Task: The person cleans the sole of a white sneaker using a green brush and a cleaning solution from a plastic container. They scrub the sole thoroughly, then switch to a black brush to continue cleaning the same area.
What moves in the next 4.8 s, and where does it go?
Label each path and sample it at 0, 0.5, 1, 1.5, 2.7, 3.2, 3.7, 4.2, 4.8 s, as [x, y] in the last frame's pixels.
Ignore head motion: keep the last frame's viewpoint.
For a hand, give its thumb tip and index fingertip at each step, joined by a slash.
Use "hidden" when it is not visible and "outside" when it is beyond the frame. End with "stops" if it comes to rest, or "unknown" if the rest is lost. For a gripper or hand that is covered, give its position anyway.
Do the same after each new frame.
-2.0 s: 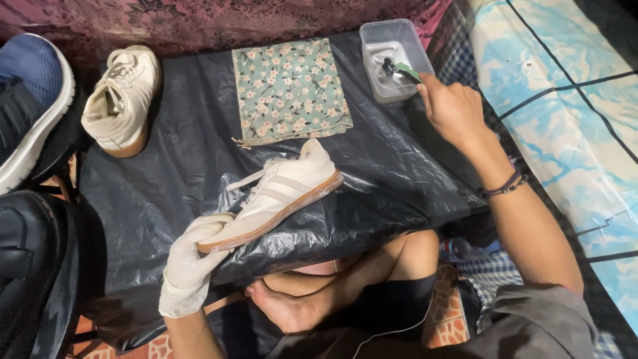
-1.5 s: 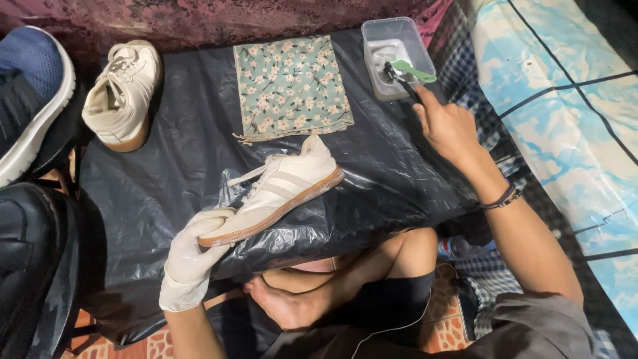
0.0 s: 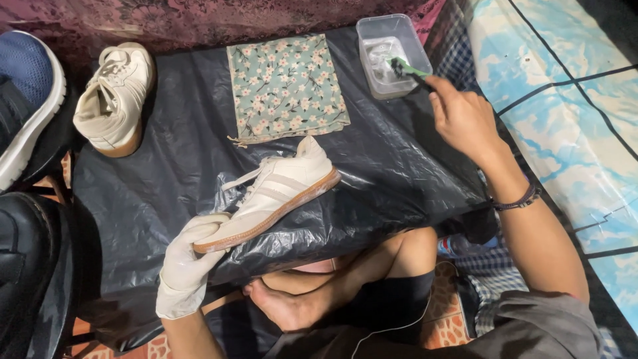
black toothbrush: [415, 77] [412, 74] [413, 77] [422, 63] [413, 61] [312, 196] [263, 247] [280, 232] [293, 209]
left hand: [227, 255]/[218, 230] [227, 254]/[219, 230] [227, 254]/[219, 231] [227, 255]/[219, 230] [226, 258]/[217, 231] [239, 238]/[212, 214] [234, 243]/[214, 226] [237, 238]/[219, 223] [234, 221]/[224, 208]
right hand: [436, 97]/[431, 82] [438, 97]/[434, 79] [438, 92]/[433, 79] [439, 57]/[440, 62] [436, 56]/[438, 51] [358, 229]/[342, 208] [301, 264]/[286, 248] [305, 255]/[294, 233] [317, 240]/[308, 217]

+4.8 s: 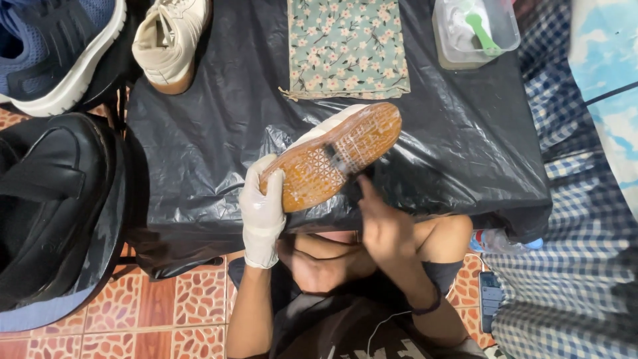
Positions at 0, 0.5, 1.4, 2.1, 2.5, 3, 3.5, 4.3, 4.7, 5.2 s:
black toothbrush: [345, 169] [310, 194] [316, 190] [340, 175] [359, 160] [376, 156] [378, 153] [373, 155] [351, 176] [383, 160]
right hand: [364, 205]/[359, 180] [338, 218]/[329, 197] [347, 217]/[342, 211] [359, 206]/[351, 197] [375, 192]/[369, 174] [390, 196]/[390, 173] [390, 191]/[392, 179] [391, 199]/[387, 173] [373, 208]/[369, 181] [403, 198]/[400, 191]

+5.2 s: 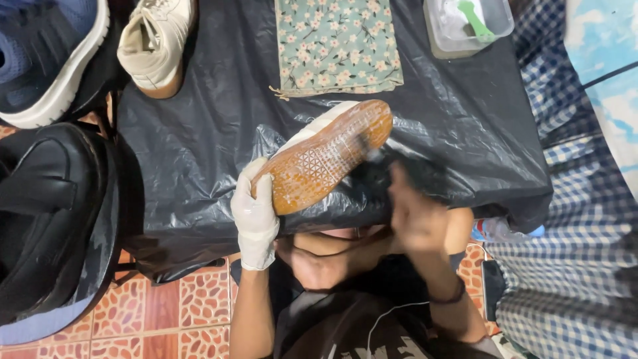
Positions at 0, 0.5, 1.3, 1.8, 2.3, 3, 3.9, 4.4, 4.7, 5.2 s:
black toothbrush: [377, 159] [400, 144] [383, 162] [391, 163] [350, 183] [343, 173] [315, 181] [321, 180] [347, 196] [325, 181]
right hand: [398, 197]/[394, 189] [408, 183]/[405, 173] [400, 198]/[397, 183] [401, 198]/[397, 188] [375, 210]/[369, 192] [360, 204]/[356, 183] [338, 207]/[328, 184] [343, 205]/[333, 182] [369, 217]/[360, 197] [349, 207]/[339, 184]

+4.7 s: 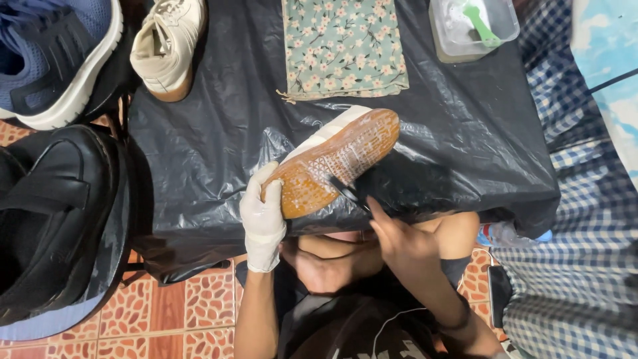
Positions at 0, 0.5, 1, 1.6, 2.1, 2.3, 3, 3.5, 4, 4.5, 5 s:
black toothbrush: [353, 197] [332, 182] [331, 170] [322, 176] [381, 173] [340, 192] [335, 185] [361, 165] [343, 185] [345, 178] [358, 183]
right hand: [375, 218]/[366, 198] [355, 208]/[346, 185] [352, 199]/[346, 176] [344, 203]/[335, 181] [397, 206]/[393, 189] [364, 221]/[356, 204] [357, 213]/[350, 203] [378, 197]/[374, 175] [365, 211]/[358, 184] [368, 208]/[361, 180] [382, 212]/[373, 191]

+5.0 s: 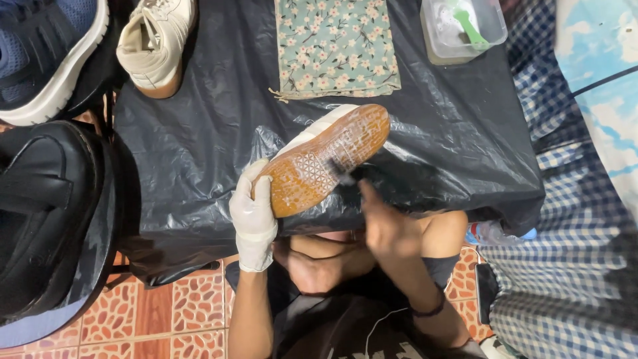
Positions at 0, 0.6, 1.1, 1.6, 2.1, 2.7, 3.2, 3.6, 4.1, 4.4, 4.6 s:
black toothbrush: [348, 181] [381, 170] [389, 158] [400, 146] [397, 143] [353, 183] [352, 183] [359, 146] [384, 134] [347, 169] [401, 138]
left hand: [269, 177]/[267, 163] [270, 176]/[268, 162] [268, 176]/[266, 162] [267, 174]/[267, 161] [262, 171]/[264, 159] [259, 169]/[263, 157] [258, 169]/[261, 157] [260, 172]/[261, 159] stops
right hand: [371, 210]/[363, 189] [394, 198]/[389, 192] [397, 189]/[394, 175] [408, 177]/[406, 160] [405, 177]/[404, 148] [370, 209]/[365, 192] [368, 209]/[363, 197] [381, 171]/[376, 144] [395, 162]/[395, 136] [378, 204]/[369, 173] [404, 166]/[405, 141]

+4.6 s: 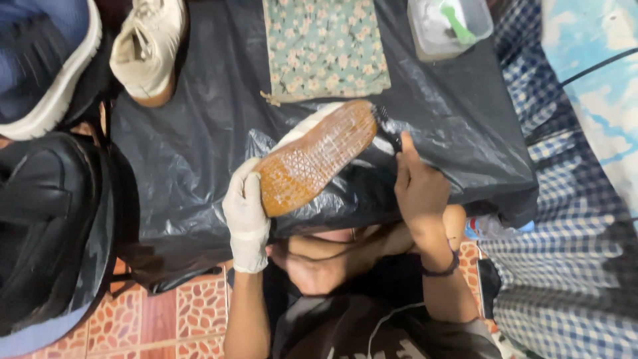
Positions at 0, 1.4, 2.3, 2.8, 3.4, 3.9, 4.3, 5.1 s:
black toothbrush: [393, 139] [315, 181] [304, 185] [290, 198] [313, 191] [331, 196] [313, 207] [331, 200]
left hand: [258, 177]/[260, 164] [256, 188]/[267, 166] [211, 193]/[261, 163] [211, 199]/[265, 164] [224, 194]/[267, 162] [262, 185]/[272, 165] [257, 181]/[271, 165] [257, 175]/[274, 161]
right hand: [397, 166]/[397, 141] [331, 212]/[323, 189] [320, 214]/[312, 187] [308, 230]/[305, 200] [333, 220]/[325, 196] [348, 220]/[344, 202] [338, 227]/[333, 217] [344, 222]/[342, 208]

